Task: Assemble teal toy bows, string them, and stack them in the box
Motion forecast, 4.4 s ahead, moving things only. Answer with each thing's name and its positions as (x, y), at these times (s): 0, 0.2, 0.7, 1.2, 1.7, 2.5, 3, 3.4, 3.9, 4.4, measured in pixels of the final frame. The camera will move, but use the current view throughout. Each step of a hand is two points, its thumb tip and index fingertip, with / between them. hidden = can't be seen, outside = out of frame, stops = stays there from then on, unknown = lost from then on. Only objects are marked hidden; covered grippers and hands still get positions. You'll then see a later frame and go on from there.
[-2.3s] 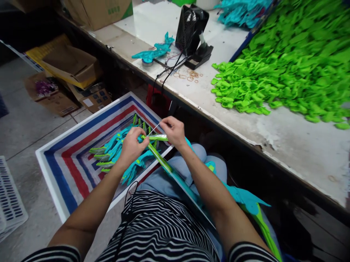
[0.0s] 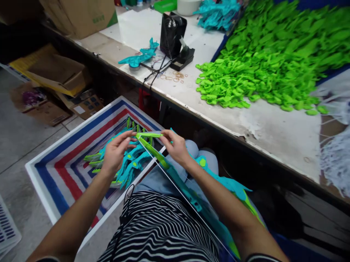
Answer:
teal toy bow with green tips: (192, 202) (192, 201) (198, 190) (192, 169) (104, 166) (115, 146) (112, 142) (112, 138) (112, 134) hidden
teal toy bow with green tips: (202, 163) (199, 164) (203, 176) (202, 167) (110, 159) (117, 140) (115, 137) (115, 135) (116, 131) hidden
left hand: (131, 140)/(133, 136) (149, 175)/(153, 171) (181, 180)/(188, 168) (176, 159)/(182, 154) (98, 167)/(101, 160) (113, 152)/(110, 151) (109, 148)/(107, 146) (109, 144)/(105, 141) (138, 148)/(137, 147) (184, 144)/(184, 144)
right hand: (162, 137)/(160, 136) (185, 163)/(188, 153) (200, 173)/(193, 165) (216, 148)/(212, 147) (172, 124)/(170, 124) (154, 122)/(153, 116) (154, 122)/(153, 116) (154, 123)/(154, 116) (150, 120)/(150, 116) (211, 154)/(212, 151)

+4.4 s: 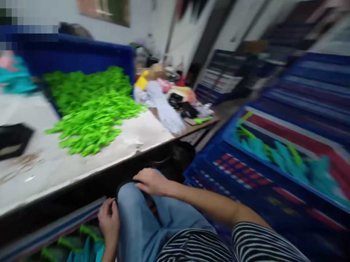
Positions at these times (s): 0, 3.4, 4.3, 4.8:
teal toy bow with green tips: hidden outside (116, 220) (125, 217)
teal toy bow with green tips: hidden outside (130, 228) (129, 251)
teal toy bow with green tips: hidden (323, 146) (165, 208) (160, 228)
left hand: (115, 202)/(116, 199) (312, 160)/(312, 163) unknown
right hand: (135, 190)/(134, 184) (330, 218)/(313, 175) unknown

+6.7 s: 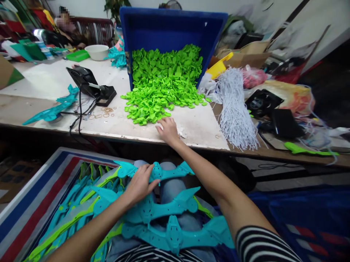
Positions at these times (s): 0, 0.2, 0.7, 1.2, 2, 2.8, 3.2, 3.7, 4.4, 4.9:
teal toy bow with green tips: (145, 211) (145, 211) (145, 211) (145, 211) (145, 211) (139, 222) (144, 220) (151, 233) (154, 220) (154, 220)
small green plastic cap: hidden (153, 118) (178, 132) (167, 152) (157, 173) (156, 174) (155, 167) (156, 170) stops
white bow string: hidden hidden hidden hidden hidden hidden hidden (213, 140) (234, 166) (231, 166)
left hand: (157, 180)/(155, 167) (162, 178)/(155, 160) (162, 177)/(156, 160) (160, 165)/(161, 165) (160, 167)/(159, 168) (160, 184)/(159, 163) (167, 194)/(168, 182) (167, 241)/(169, 230) (226, 195)/(226, 200) unknown
right hand: (156, 128)/(155, 125) (151, 118)/(150, 116) (179, 129)/(178, 129) (167, 154)/(165, 149) (155, 175)/(156, 163) (149, 221)/(155, 217) (215, 128)/(215, 130) (217, 152)/(217, 152) (240, 195)/(236, 194) (238, 199)/(233, 197)

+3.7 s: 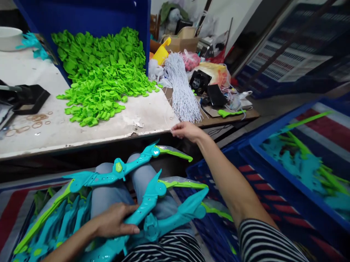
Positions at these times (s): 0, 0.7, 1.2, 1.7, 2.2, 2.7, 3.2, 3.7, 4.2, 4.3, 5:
teal toy bow with green tips: (119, 168) (119, 168) (118, 169) (119, 167) (117, 165) (119, 165) (120, 169) (122, 169) (120, 173) (121, 173) (119, 180)
teal toy bow with green tips: (125, 230) (126, 215) stops
white bow string: (166, 122) (186, 139) (184, 140) (186, 139) (126, 172) (124, 207) (105, 186) (115, 177) (111, 179) (107, 182) (101, 195)
left hand: (139, 229)/(143, 217) (183, 165)/(185, 169) unknown
right hand: (171, 131)/(172, 132) (194, 160)/(192, 161) (193, 164)/(191, 164) (189, 163)/(190, 154) (189, 156)/(192, 142) (111, 177)/(101, 171) (115, 174)/(106, 173) (113, 174)/(104, 173) (104, 175)/(101, 171) (81, 171)/(78, 170) (10, 200)/(16, 202)

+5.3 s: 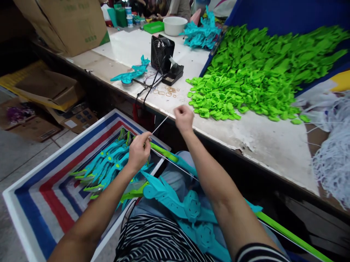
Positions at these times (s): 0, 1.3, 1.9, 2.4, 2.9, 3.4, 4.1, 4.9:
teal toy bow with green tips: (202, 178) (208, 179) (207, 180) (210, 181) (208, 169) (205, 172) (206, 173) (211, 175)
white bow string: (200, 182) hidden hidden (201, 187) (229, 158) (215, 153) (211, 152) (215, 152)
small green plastic cap: hidden hidden hidden hidden hidden hidden (241, 137) (233, 161)
left hand: (148, 140)/(153, 139) (142, 137)/(142, 138) (150, 139)/(147, 142) (150, 130)/(150, 129) (209, 174)/(209, 160) (209, 176)/(204, 166) (210, 176)/(204, 166) (220, 174)/(210, 174)
right hand: (174, 111)/(173, 114) (142, 137)/(139, 138) (149, 136)/(149, 140) (183, 173)/(182, 156) (218, 132)/(213, 129) (244, 128)/(236, 129) (243, 136)/(236, 128) (234, 162)/(231, 158)

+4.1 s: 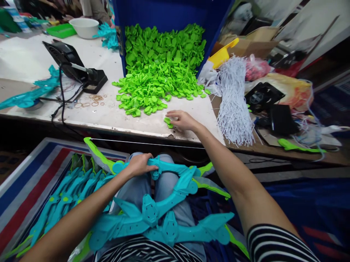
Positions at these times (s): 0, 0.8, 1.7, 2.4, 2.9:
small green plastic cap: (169, 122) (164, 147) (159, 172) stops
left hand: (157, 167)/(153, 160) (161, 162)/(157, 165) (165, 161)/(158, 166) (162, 167)/(158, 166) (161, 168)/(156, 164)
right hand: (169, 121)/(164, 116) (164, 148)/(164, 144) (159, 176)/(157, 173) (158, 171)/(158, 169) (156, 172)/(160, 157)

